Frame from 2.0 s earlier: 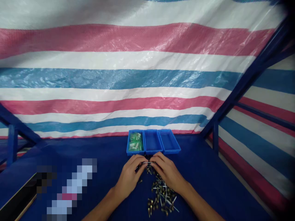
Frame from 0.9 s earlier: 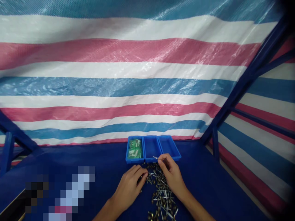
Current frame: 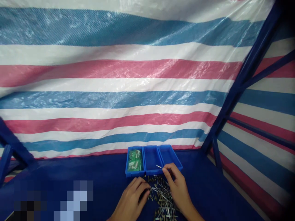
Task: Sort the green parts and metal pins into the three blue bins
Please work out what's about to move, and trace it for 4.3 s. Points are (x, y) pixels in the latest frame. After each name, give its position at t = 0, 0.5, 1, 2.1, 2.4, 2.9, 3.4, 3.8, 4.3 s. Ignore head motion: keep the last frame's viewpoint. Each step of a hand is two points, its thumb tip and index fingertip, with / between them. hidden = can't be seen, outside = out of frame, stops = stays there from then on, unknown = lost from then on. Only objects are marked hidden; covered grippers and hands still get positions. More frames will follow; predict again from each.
silver metal pin: (159, 167) (161, 165) (168, 162) hidden hidden hidden hidden hidden hidden
left hand: (148, 189)/(152, 188) (148, 190)/(152, 188) (148, 190)/(153, 189) (148, 190)/(152, 189) (154, 207)/(154, 189) (148, 195)/(153, 192) (149, 195)/(152, 191) (148, 194)/(152, 191) (148, 192)/(152, 190)
right hand: (164, 168)/(163, 172) (166, 168)/(165, 170) (172, 166)/(171, 168) (170, 165)/(170, 166) (154, 186)/(154, 180) (155, 186)/(155, 186) (156, 185)/(156, 188) (155, 184)/(155, 187) (158, 179)/(156, 181)

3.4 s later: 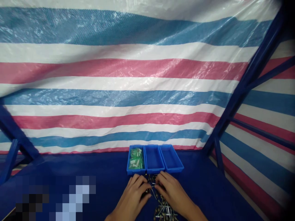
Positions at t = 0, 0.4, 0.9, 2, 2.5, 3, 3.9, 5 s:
right hand: (157, 184)/(157, 186) (157, 182)/(156, 185) (159, 177)/(157, 180) (163, 174)/(161, 177) (160, 175)/(163, 179) (161, 175)/(163, 178) (164, 173)/(160, 172) (167, 170)/(161, 168)

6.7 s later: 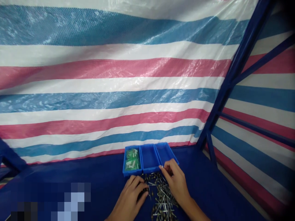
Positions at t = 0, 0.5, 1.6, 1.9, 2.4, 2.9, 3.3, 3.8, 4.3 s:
silver metal pin: (161, 166) (166, 159) (166, 159) (165, 162) stops
right hand: (163, 166)/(165, 172) (168, 163)/(164, 162) (169, 162)/(164, 159) (156, 175)/(153, 175) (155, 180)/(154, 183) (153, 186)/(153, 187) (153, 184)/(153, 187) (152, 182)/(150, 184) (154, 179)/(150, 181)

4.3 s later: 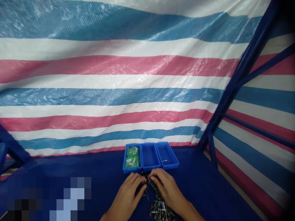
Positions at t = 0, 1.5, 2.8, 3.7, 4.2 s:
silver metal pin: (149, 179) (156, 166) (166, 157) stops
right hand: (154, 178)/(150, 180) (160, 165)/(157, 168) (168, 163)/(166, 161) (167, 163)/(164, 159) (167, 163)/(164, 160)

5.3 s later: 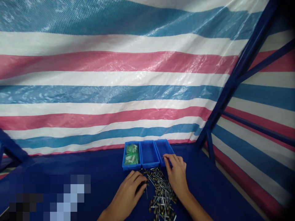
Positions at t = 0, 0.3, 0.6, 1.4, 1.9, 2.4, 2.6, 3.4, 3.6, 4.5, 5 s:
right hand: (166, 159)/(163, 156) (165, 159)/(164, 158) (165, 159)/(163, 158) (161, 163)/(158, 162) (151, 178)/(150, 179) stops

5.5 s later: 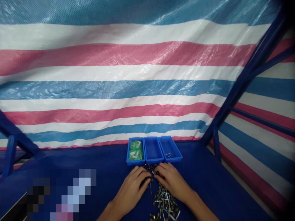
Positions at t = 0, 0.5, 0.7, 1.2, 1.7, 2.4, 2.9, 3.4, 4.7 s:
silver metal pin: hidden hidden hidden hidden hidden (156, 174) (155, 176) (154, 172) (168, 156)
left hand: (149, 179)/(153, 178) (146, 175)/(150, 176) stops
right hand: (155, 175)/(155, 176) (156, 174)/(156, 175) (156, 174)/(156, 175) (157, 175)/(156, 176) (156, 175)/(156, 176) (158, 175)/(158, 175) (157, 176)/(156, 177) (156, 173)/(156, 175) (174, 158)/(167, 154)

